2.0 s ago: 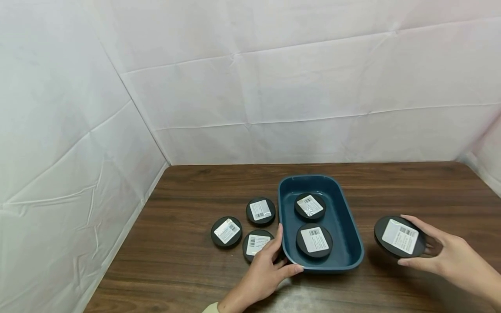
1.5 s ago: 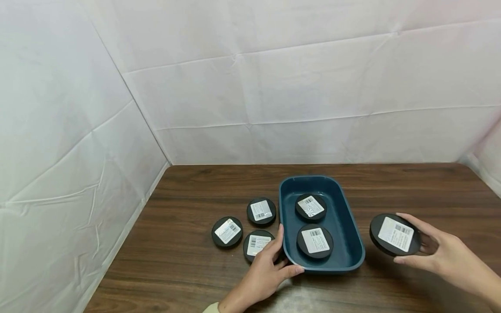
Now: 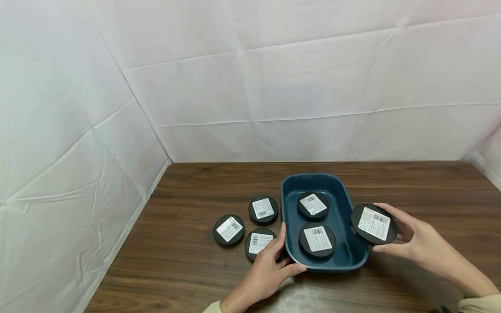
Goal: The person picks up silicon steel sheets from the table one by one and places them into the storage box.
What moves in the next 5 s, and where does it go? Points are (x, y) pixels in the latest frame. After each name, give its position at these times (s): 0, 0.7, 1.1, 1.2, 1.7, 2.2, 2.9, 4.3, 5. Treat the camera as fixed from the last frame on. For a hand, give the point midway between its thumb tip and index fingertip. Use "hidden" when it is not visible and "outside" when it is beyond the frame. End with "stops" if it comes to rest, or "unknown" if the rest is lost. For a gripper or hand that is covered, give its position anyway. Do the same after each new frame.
black round disc with white label: (373, 224) (362, 218) (358, 216) (356, 216) (348, 213) (342, 211) (337, 208) (329, 206) (323, 205)
right hand: (372, 223) (361, 216) (355, 215) (354, 214) (346, 212) (341, 208) (336, 205) (328, 204) (321, 203)

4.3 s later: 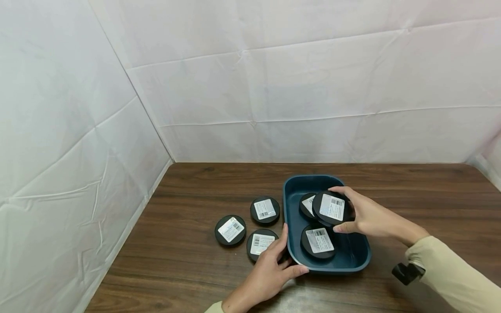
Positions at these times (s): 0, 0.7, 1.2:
right hand: (330, 205) (323, 204) (320, 202)

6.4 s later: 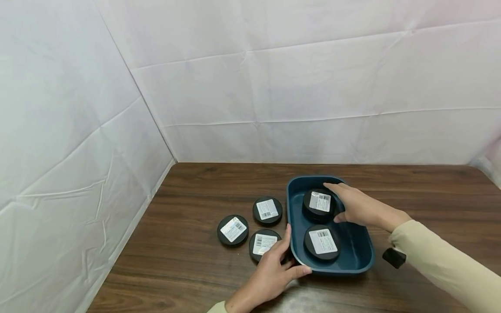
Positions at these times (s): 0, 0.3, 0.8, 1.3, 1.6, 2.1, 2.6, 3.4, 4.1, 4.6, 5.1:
right hand: (327, 200) (325, 202) (326, 205) (331, 210) (334, 213) (346, 217) (354, 224) (353, 231) stops

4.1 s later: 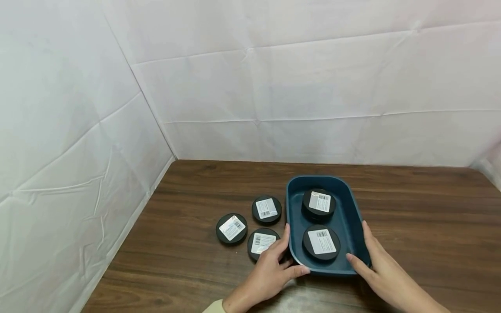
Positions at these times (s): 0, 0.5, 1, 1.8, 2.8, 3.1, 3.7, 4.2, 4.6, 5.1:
left hand: (299, 240) (299, 240) (299, 240) (294, 244) (267, 238) (263, 240) stops

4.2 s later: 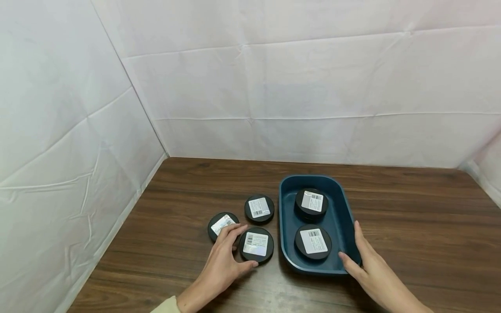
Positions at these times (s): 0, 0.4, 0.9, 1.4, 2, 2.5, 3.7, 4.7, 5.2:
left hand: (254, 241) (255, 241) (257, 242) (257, 240) (259, 242) (260, 243) (257, 241) (261, 239) (265, 239)

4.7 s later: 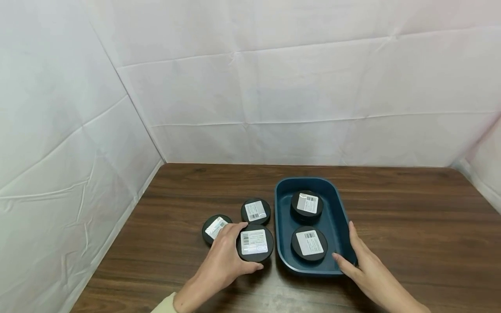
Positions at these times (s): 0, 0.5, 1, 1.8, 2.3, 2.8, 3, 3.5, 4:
black round disc with white label: (254, 243) (259, 242) (267, 243) (271, 238) (282, 239) (289, 237) (291, 238) (297, 238) (300, 239)
left hand: (258, 241) (262, 241) (268, 241) (274, 236) (284, 238) (289, 237) (292, 237) (296, 235) (299, 235)

